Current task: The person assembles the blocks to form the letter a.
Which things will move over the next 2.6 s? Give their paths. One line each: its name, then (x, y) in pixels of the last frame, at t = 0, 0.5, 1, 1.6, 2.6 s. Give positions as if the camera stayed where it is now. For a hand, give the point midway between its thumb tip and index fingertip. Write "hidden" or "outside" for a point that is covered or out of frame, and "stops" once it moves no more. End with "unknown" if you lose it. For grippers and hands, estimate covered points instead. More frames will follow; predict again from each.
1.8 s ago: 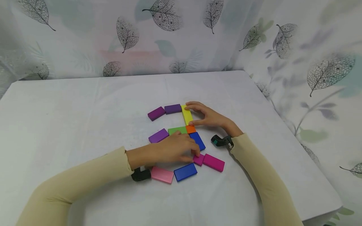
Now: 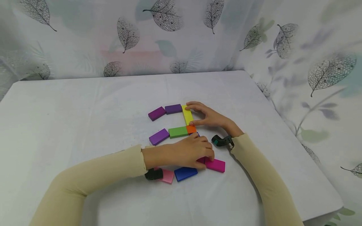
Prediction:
left hand: (210, 164) (189, 144) (195, 160) (196, 161) (187, 174)

